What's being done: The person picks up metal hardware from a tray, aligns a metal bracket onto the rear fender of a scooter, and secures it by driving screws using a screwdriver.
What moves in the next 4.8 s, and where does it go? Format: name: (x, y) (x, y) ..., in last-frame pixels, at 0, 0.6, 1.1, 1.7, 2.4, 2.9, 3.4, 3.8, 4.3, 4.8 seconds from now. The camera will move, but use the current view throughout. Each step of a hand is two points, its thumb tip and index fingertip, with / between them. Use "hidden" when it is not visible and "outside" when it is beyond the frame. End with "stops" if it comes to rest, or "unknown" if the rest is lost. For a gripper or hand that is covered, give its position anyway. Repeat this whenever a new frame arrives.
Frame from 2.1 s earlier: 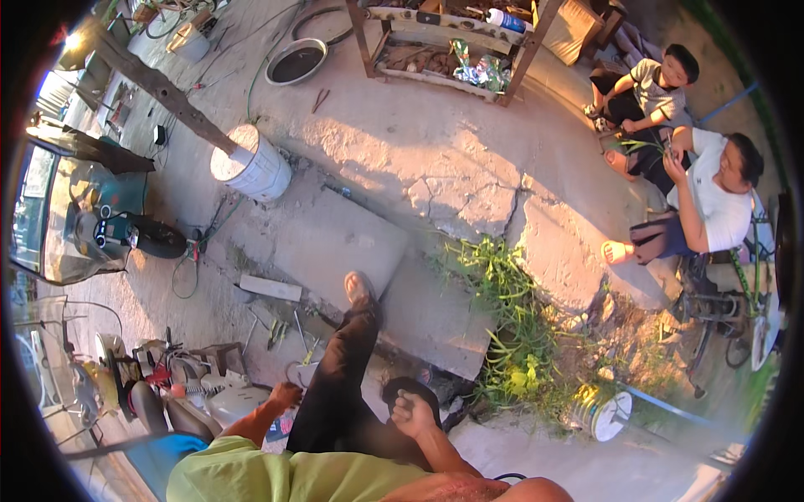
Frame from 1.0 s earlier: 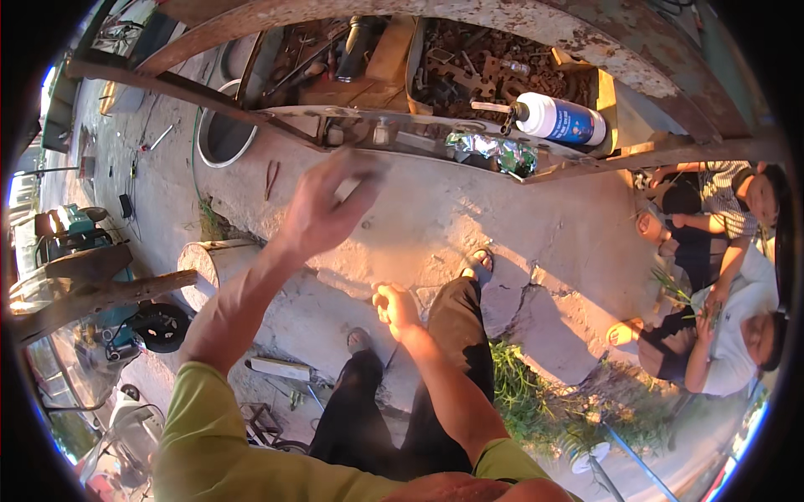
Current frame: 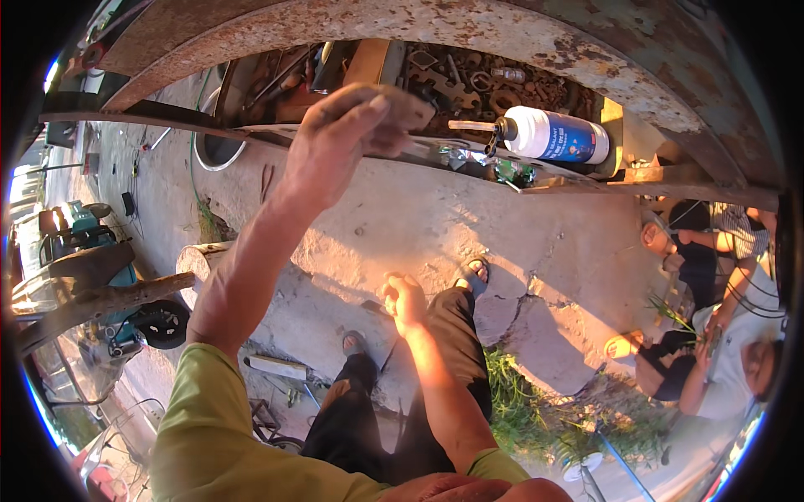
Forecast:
white and blue sealant bottle: (555, 136) (555, 136) (559, 126) (326, 49) (317, 47) stops
left hand: (378, 103)/(399, 108) (399, 285)/(402, 272) (535, 141)/(548, 92) (317, 73)/(300, 44) (520, 122)/(537, 99) (417, 62)/(420, 50) (417, 65)/(421, 53) (476, 66)/(476, 52) (593, 159)/(581, 130) (551, 112)/(545, 81)
right hand: (392, 278)/(386, 276) (403, 263)/(390, 277) (397, 262)/(390, 269) (394, 256)/(389, 262) (395, 251)/(389, 254) (400, 252)/(394, 253) (398, 256)/(394, 250) (400, 254)/(395, 249) stops

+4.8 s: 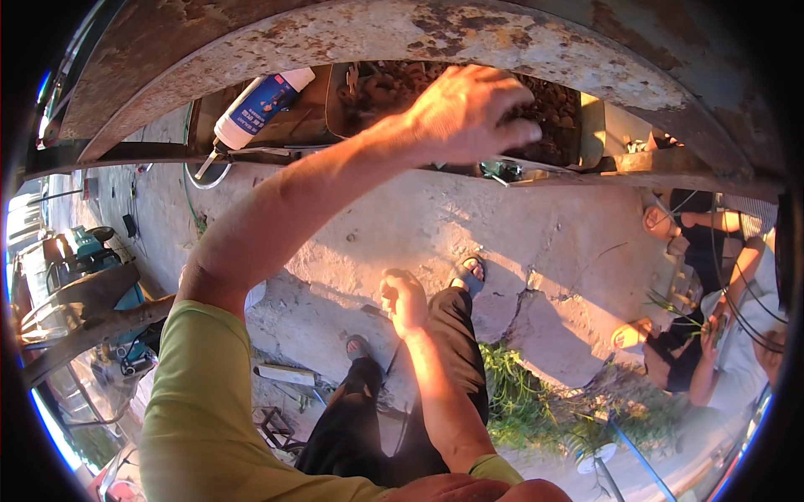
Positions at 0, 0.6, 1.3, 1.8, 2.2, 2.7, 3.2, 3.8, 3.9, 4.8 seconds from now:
left hand: (530, 132)/(524, 93) (480, 52)/(473, 31) (494, 56)/(495, 40) (373, 40)/(373, 18) (386, 253)/(390, 248) (384, 272)/(388, 266) (465, 73)/(431, 63) (535, 156)/(518, 116) (533, 161)/(520, 120) (454, 39)/(442, 20)

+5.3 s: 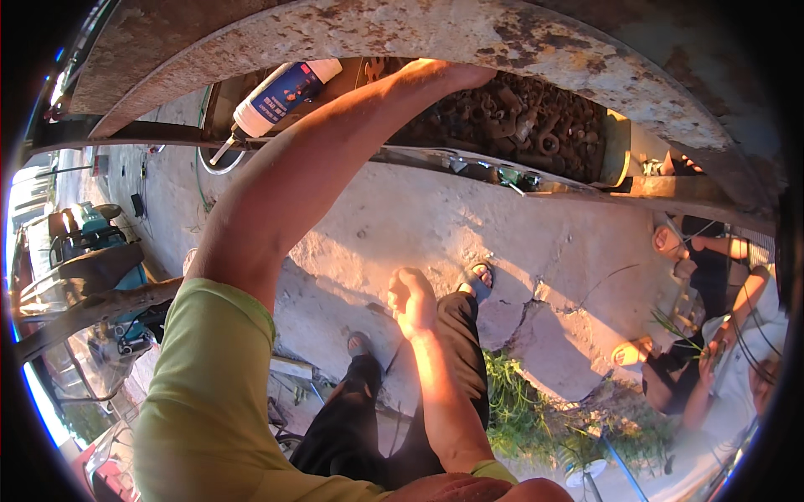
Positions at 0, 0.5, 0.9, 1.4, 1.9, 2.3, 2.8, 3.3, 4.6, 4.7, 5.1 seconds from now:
narrow rusty metal bracket: hidden hidden hidden hidden (364, 181) (353, 292) (383, 292) (384, 291) (355, 302) (354, 307) (333, 332)
left hand: (498, 60)/(489, 37) (528, 129)/(531, 108) (474, 28)/(457, 20) (450, 34)/(438, 33) (349, 167)/(363, 173) (340, 273)/(349, 277) (387, 296)/(385, 285) (377, 274)/(372, 277) (344, 306)/(349, 297) (342, 314)/(347, 308) (325, 343)/(327, 345)
right hand: (405, 272)/(398, 275) (407, 272)/(399, 276) (408, 273)/(400, 276) (407, 270)/(399, 274) (404, 271)/(397, 275) (400, 274)/(392, 278) (397, 280)/(389, 284) (400, 277)/(393, 278) (366, 292)/(362, 293) (360, 298)/(357, 299) (347, 322)/(342, 320)

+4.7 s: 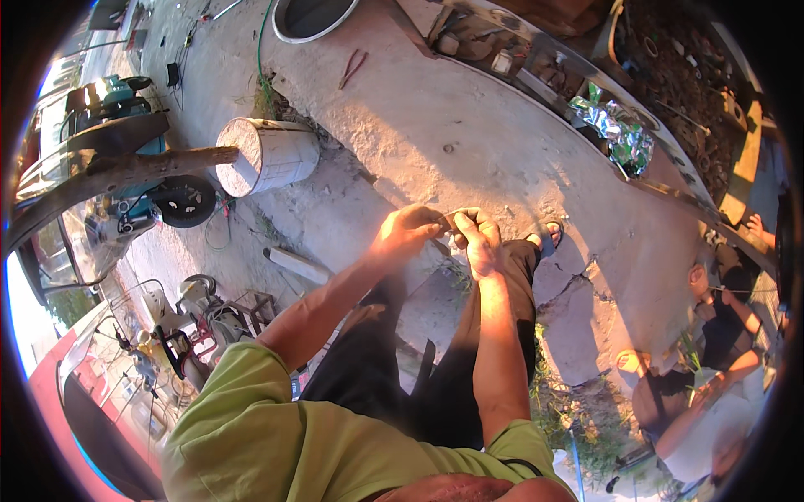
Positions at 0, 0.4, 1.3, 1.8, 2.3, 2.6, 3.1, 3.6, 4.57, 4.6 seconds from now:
narrow rusty metal bracket: (450, 223) (405, 245) (324, 359) (356, 420) (233, 423) (364, 454) hidden hidden (420, 470) (422, 471)
handful of dark screws and nuts: hidden hidden (344, 320) (383, 316) (369, 371) (363, 396) (355, 428) (342, 446) (323, 450) (319, 451)
left hand: (436, 227)/(440, 223) (393, 255)/(392, 258) (324, 365)/(326, 368) (356, 422)/(361, 429) (241, 431)/(243, 430) (368, 454)/(371, 453) (483, 434)/(487, 433) (494, 446)/(503, 448) (422, 473)/(423, 472) (424, 474)/(425, 473)
right hand: (460, 215)/(454, 216) (425, 238)/(419, 234) (340, 312)/(337, 308) (375, 304)/(381, 306) (504, 278)/(504, 275) (409, 356)/(412, 352) (353, 430)/(349, 422) (339, 447)/(339, 441) (317, 448)/(319, 446) (314, 448)/(316, 446)

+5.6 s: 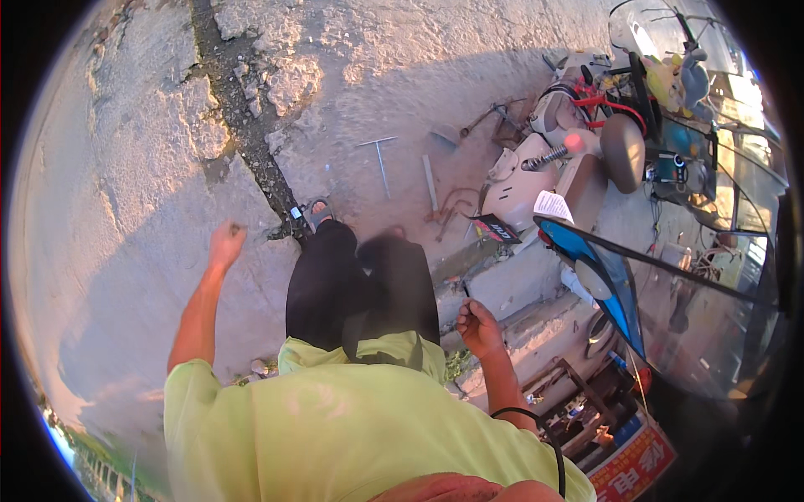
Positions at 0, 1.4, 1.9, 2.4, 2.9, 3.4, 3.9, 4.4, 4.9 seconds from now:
narrow rusty metal bracket: (236, 228) (478, 148) (480, 155) (488, 157) (503, 157) stops
handful of dark screws and nuts: (469, 310) (455, 149) hidden hidden hidden (468, 170) (465, 169) (464, 167) (473, 163)
left hand: (246, 231)/(243, 229) (475, 142)/(479, 144) (475, 147)/(485, 153) (486, 148)/(496, 155) (501, 150)/(509, 155) (502, 157)/(510, 162) (501, 156)/(509, 162) (502, 155)/(509, 160) (491, 149)/(498, 154)
right hand: (474, 304)/(467, 302) (465, 151)/(460, 146) (477, 161)/(470, 159) (482, 165)/(480, 161) (476, 167)/(472, 166) (476, 164)/(472, 162) (474, 163)/(471, 161) (473, 161)/(470, 158) (483, 170)/(478, 158)

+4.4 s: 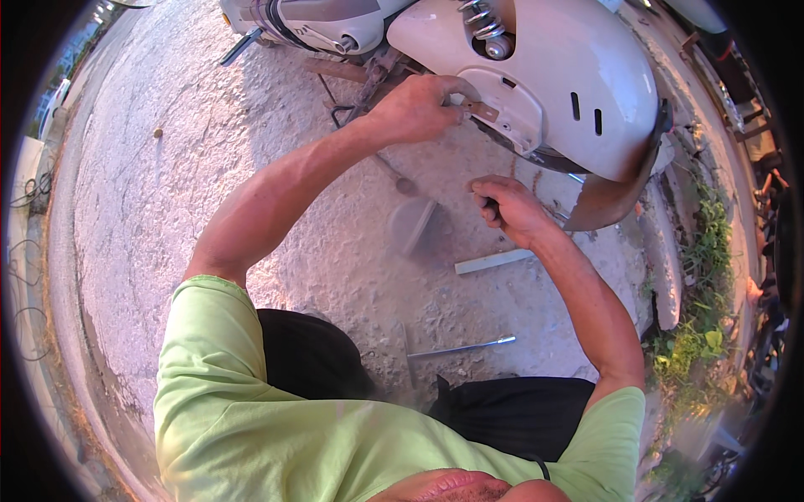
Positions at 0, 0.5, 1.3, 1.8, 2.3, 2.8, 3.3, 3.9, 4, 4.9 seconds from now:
handful of dark screws and nuts: (491, 207) (481, 187) (464, 187) (465, 184) (472, 187) (478, 190) (492, 188) hidden hidden hidden
small metal screw: hidden hidden hidden hidden (459, 165) (467, 161) (466, 133) hidden hidden hidden
left hand: (462, 116)/(468, 97) (450, 145)/(459, 125) (451, 190)/(462, 177) (458, 191)/(463, 177) (452, 170)/(463, 161) (459, 162)/(465, 157) (458, 138)/(465, 123) (460, 80)/(460, 71) (460, 81)/(460, 72) (448, 86)/(446, 95)
right hand: (476, 186)/(468, 190) (497, 161)/(466, 173) (497, 144)/(450, 166) (502, 143)/(451, 161) (475, 166)/(461, 170) (474, 161)/(466, 168) (479, 155)/(474, 159) (495, 150)/(489, 100) (493, 150)/(487, 101) (499, 123)/(506, 100)

